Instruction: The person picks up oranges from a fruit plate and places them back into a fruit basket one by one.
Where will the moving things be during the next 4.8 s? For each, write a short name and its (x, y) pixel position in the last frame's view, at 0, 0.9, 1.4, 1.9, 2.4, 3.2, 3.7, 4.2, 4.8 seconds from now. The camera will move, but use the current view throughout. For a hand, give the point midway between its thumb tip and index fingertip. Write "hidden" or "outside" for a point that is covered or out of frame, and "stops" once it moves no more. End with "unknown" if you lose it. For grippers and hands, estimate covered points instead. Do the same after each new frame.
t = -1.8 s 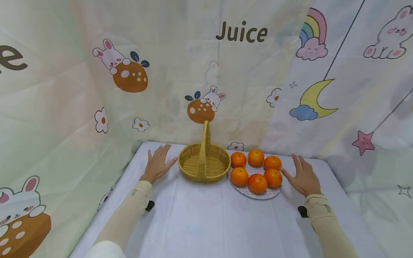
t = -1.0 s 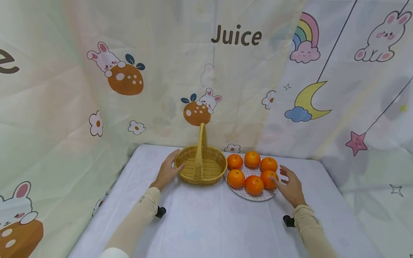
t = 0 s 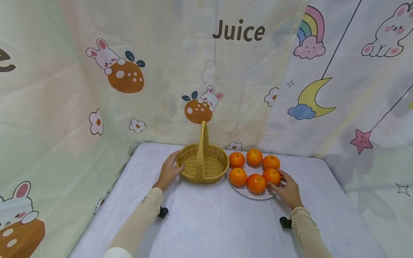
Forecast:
orange: (272, 178) (279, 172) (262, 161) (245, 159) (222, 160) (212, 164) (193, 164) stops
right hand: (275, 177) (282, 172) (267, 161) (249, 159) (225, 160) (213, 164) (211, 168) (222, 163) (248, 164)

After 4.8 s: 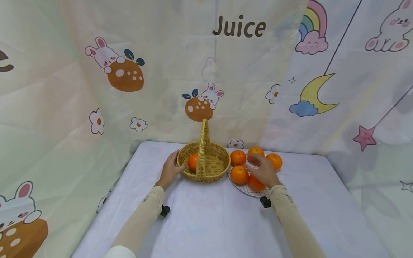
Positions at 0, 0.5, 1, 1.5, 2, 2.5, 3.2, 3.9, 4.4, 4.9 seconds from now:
orange: (257, 183) (257, 183) (258, 181) (258, 181) (260, 178) (250, 164) (219, 161) (211, 163) (210, 166) (210, 167)
right hand: (250, 162) (259, 173) (259, 178) (259, 179) (261, 176) (250, 162) (218, 160) (210, 162) (209, 165) (209, 166)

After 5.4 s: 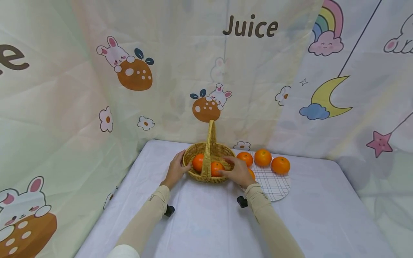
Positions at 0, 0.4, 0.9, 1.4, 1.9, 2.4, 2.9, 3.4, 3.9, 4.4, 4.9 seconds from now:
orange: (250, 176) (250, 176) (250, 176) (247, 177) (246, 175) (244, 168) (233, 158) (222, 152) (220, 151) (217, 150) (217, 155)
right hand: (223, 165) (234, 165) (244, 170) (246, 176) (244, 174) (243, 166) (232, 156) (223, 150) (220, 149) (218, 150) (218, 152)

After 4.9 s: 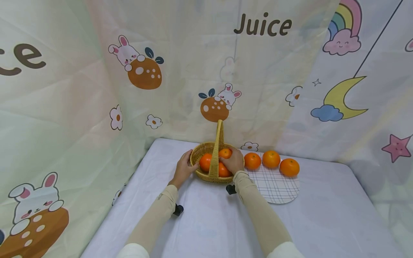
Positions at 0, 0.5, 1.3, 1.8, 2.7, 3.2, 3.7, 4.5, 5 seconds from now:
orange: (252, 161) (252, 161) (252, 161) (252, 160) (252, 159) (252, 152) (236, 144) (216, 145) (212, 145)
right hand: (226, 153) (228, 152) (244, 148) (251, 152) (254, 158) (254, 150) (237, 141) (216, 143) (212, 143)

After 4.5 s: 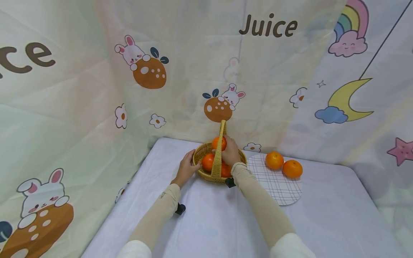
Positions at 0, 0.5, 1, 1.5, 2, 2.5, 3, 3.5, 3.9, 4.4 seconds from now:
orange: (219, 145) (215, 145) (215, 144) (214, 152) stops
right hand: (219, 143) (215, 143) (215, 142) (216, 149) (216, 149) (226, 142) (249, 138) (274, 142) (290, 147) (299, 157)

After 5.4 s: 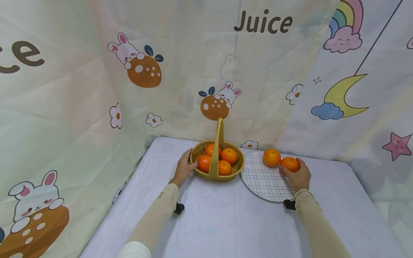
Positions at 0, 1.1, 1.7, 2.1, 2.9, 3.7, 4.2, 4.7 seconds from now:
orange: (290, 166) (291, 164) (267, 151) (251, 148) (221, 147) stops
right hand: (293, 162) (294, 161) (268, 149) (251, 147) (222, 146) (220, 146) stops

